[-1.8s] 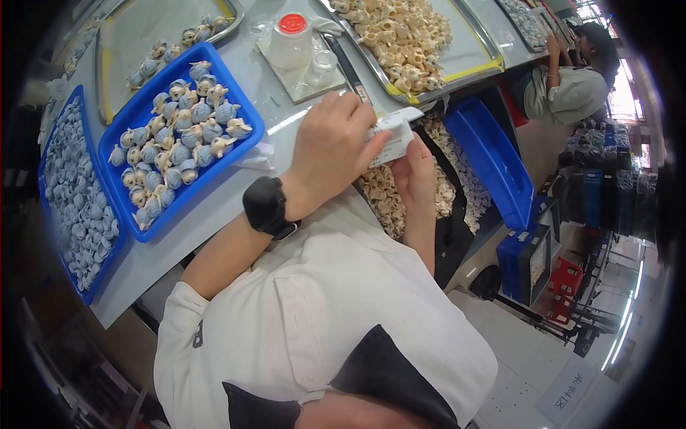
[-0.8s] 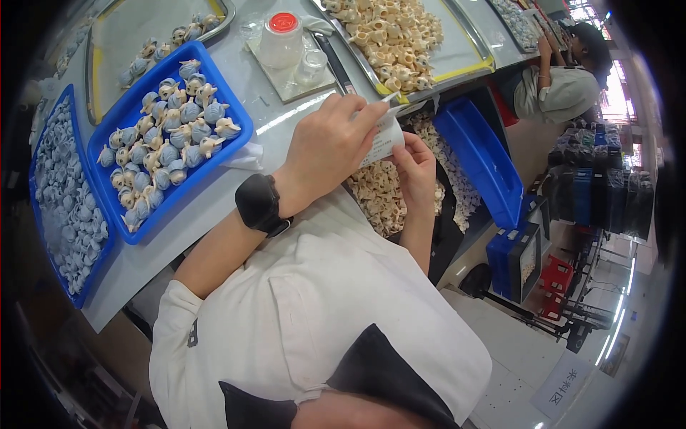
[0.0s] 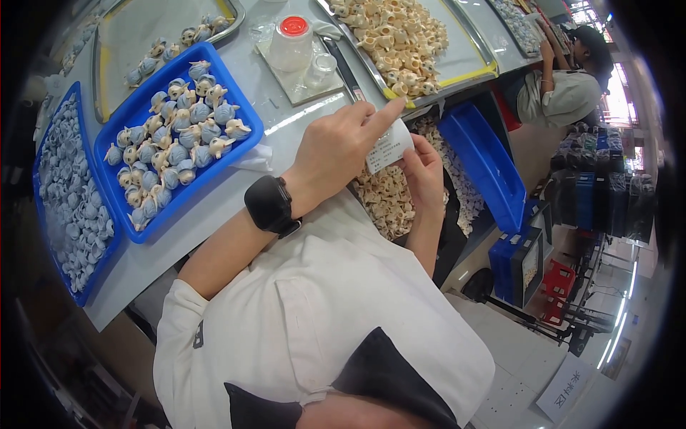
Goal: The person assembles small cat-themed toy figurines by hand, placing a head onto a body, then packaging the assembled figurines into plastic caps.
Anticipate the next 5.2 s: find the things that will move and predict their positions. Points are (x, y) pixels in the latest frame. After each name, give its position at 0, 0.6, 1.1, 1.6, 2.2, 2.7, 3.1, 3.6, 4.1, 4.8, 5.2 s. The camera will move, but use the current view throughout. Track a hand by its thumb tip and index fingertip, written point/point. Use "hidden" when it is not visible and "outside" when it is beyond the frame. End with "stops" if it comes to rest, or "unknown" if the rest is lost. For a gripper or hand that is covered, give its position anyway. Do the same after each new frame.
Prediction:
stack of white printed paper slips: (390, 144) (394, 141) (395, 128) (398, 132) (394, 131) (393, 136) (395, 135) stops
left hand: (370, 142)/(394, 116) (380, 141)/(397, 120) (387, 147)/(398, 126) (377, 139)/(392, 123) (370, 145)/(393, 120) (368, 138)/(390, 120) (373, 143)/(392, 126) (375, 152)/(393, 135) (371, 142)/(393, 122) unknown
right hand: (407, 143)/(402, 146) (413, 138)/(404, 140) (414, 132)/(402, 137) (418, 139)/(404, 132) (411, 142)/(406, 136) (412, 143)/(410, 138) (420, 135)/(417, 127) (423, 128)/(416, 126) (421, 127)/(416, 124) stops

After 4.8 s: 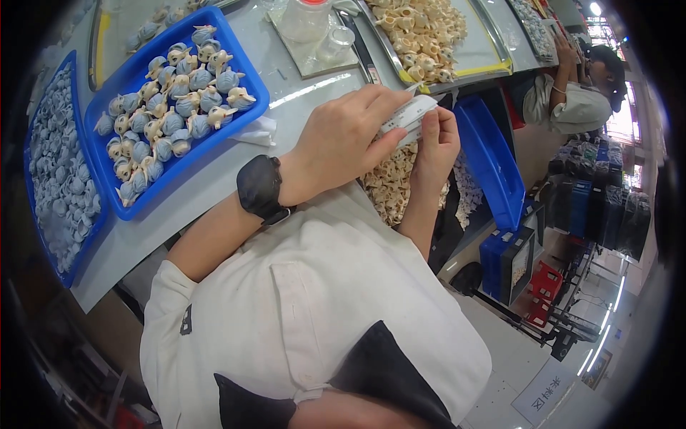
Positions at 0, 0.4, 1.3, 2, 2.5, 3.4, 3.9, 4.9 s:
right hand: (430, 111)/(427, 109) (430, 111)/(427, 110) (440, 99)/(426, 109) (430, 106)/(424, 110) (429, 108)/(424, 111) (433, 109)/(424, 113) (433, 110)/(423, 114) (439, 115)/(432, 104)

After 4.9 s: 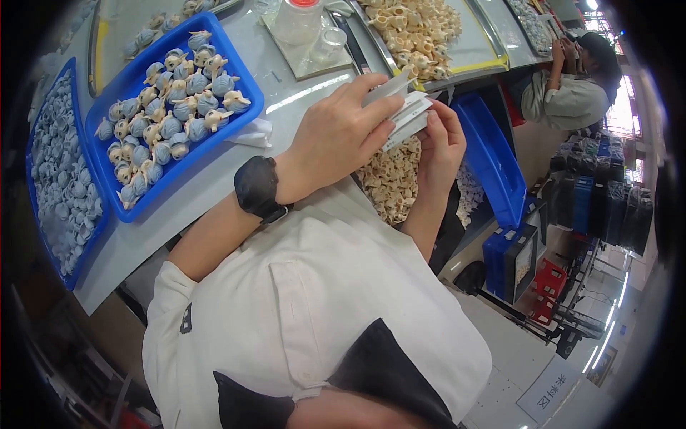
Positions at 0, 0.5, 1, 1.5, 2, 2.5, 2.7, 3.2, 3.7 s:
left hand: (387, 123)/(401, 101) (386, 124)/(400, 100) (387, 126)/(399, 86) (386, 126)/(395, 86) (386, 125)/(393, 78) (386, 124)/(407, 95) (382, 125)/(410, 103) (390, 131)/(413, 104) (391, 130)/(408, 99)

